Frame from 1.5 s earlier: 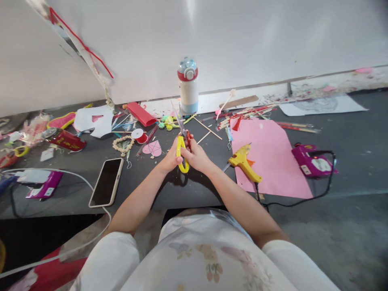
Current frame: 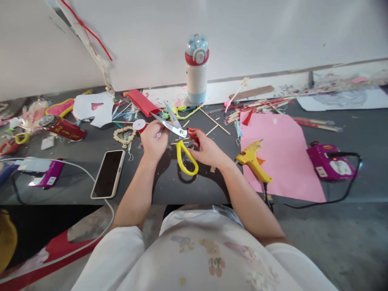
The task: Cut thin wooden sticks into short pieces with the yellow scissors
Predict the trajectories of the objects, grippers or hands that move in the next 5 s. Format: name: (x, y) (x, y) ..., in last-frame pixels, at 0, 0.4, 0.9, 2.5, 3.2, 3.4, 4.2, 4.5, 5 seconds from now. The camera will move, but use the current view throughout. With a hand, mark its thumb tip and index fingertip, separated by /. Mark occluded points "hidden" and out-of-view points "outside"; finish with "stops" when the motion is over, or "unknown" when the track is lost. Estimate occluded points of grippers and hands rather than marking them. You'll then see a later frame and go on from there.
yellow and red handled scissors: (182, 139) (179, 141) (181, 140) (179, 141) (181, 141) (182, 140) (182, 138) (185, 134) (192, 127)
short thin wooden stick: (163, 129) (164, 132) (166, 128) (173, 126) (175, 125) (174, 124) (172, 123) (174, 121) hidden
left hand: (168, 127)/(171, 125) (170, 125)/(172, 123) (171, 125)/(173, 125) (175, 130)/(170, 129) (173, 128)/(171, 128) (172, 126)/(169, 124) (171, 125)/(169, 125) (168, 120)/(166, 121) (207, 157)/(194, 121)
right hand: (186, 150)/(187, 133) (185, 148)/(187, 139) (182, 156)/(188, 141) (179, 152)/(186, 154) (180, 157)/(186, 153) (184, 153)/(185, 154) (184, 148)/(186, 154) (186, 142)/(185, 148) (189, 139)/(188, 143)

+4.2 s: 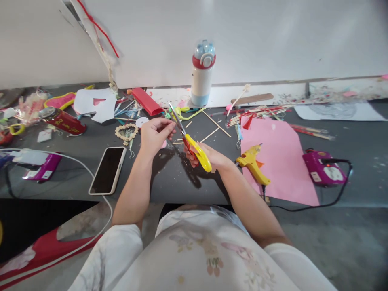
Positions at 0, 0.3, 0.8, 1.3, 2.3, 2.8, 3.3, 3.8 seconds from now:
yellow and red handled scissors: (187, 137) (190, 133) (196, 127) (196, 127) (190, 130) (185, 138) (184, 139) (192, 132)
left hand: (176, 124)/(174, 124) (174, 119)/(171, 119) (210, 157)/(199, 121) (210, 157)/(202, 132) (182, 130)/(176, 107) (174, 124)/(176, 126) (174, 125)/(176, 123) (178, 125)/(178, 123)
right hand: (188, 147)/(189, 153) (190, 141)/(188, 148) (194, 138)/(191, 143) (195, 138)/(189, 142) (193, 145)/(192, 137) (183, 153)/(189, 146) (188, 144)/(192, 147) (192, 139)/(193, 147)

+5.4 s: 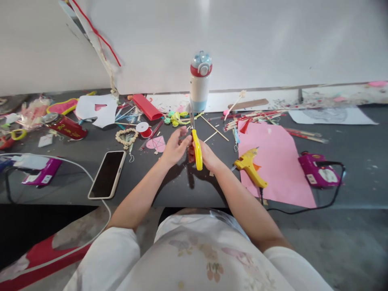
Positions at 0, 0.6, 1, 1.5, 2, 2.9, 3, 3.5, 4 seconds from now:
left hand: (190, 135)/(187, 127) (204, 158)/(198, 129) (203, 160)/(198, 131) (201, 159)/(199, 136) (203, 156)/(198, 131) (202, 156)/(197, 131) (203, 155)/(197, 132) (206, 157)/(197, 132) (199, 147)/(197, 132)
right hand: (192, 141)/(191, 147) (191, 142)/(190, 145) (191, 143)/(186, 143) (189, 143)/(186, 144) (192, 139)/(186, 142) (187, 148)/(186, 142) (189, 148)/(187, 143) (191, 144)/(188, 147) (192, 143)/(190, 146)

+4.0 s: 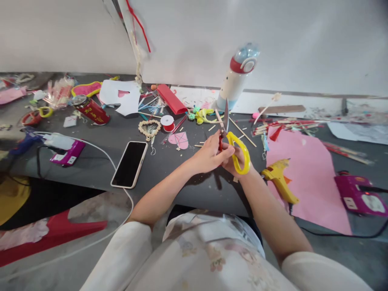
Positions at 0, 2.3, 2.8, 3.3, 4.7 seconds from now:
yellow and red handled scissors: (227, 136) (218, 144) hidden hidden (220, 140)
left hand: (235, 150)/(230, 133) (210, 131)/(211, 126) (211, 131)/(212, 128) stops
right hand: (226, 144)/(220, 147) (212, 162)/(214, 153) unknown

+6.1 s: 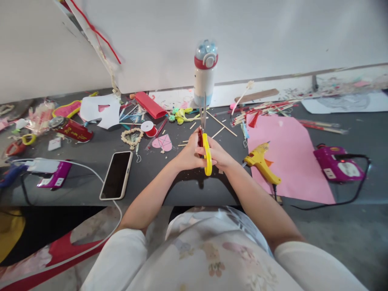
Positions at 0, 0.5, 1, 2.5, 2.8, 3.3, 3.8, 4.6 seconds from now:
left hand: (217, 165)/(211, 132) (211, 164)/(211, 137) (210, 166)/(209, 132) (211, 164)/(209, 130) (210, 164)/(209, 130) (209, 166)/(208, 133) (208, 157)/(205, 132) (207, 156)/(205, 131)
right hand: (195, 149)/(197, 142) (195, 150)/(195, 143) (193, 150)/(195, 143) (195, 147)/(196, 145) (194, 148)/(196, 146) (194, 149)/(196, 147) (196, 141)/(196, 144) (197, 139)/(198, 144)

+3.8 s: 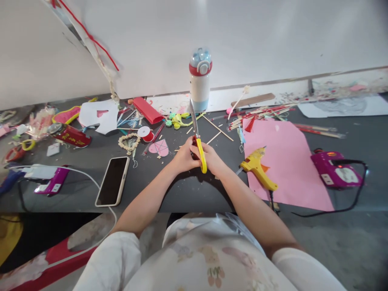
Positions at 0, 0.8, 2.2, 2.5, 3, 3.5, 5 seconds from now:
yellow and red handled scissors: (198, 139) (201, 138) (210, 134) (212, 133) (212, 133) (213, 132) (244, 118)
yellow-green pipe cleaner flower: (177, 121) (177, 121) (181, 122) (179, 127) (179, 134) (179, 138) (179, 138)
left hand: (204, 162)/(200, 138) (203, 161)/(201, 137) (175, 124)/(181, 115) (174, 128)/(179, 124) (174, 133)/(180, 131) (188, 122)/(191, 123) (208, 158)/(208, 158)
right hand: (191, 147)/(191, 150) (192, 145)/(194, 150) (200, 138)/(203, 146) (201, 136)/(205, 145) (201, 136)/(205, 146) (202, 136)/(205, 145) (226, 127)/(233, 136)

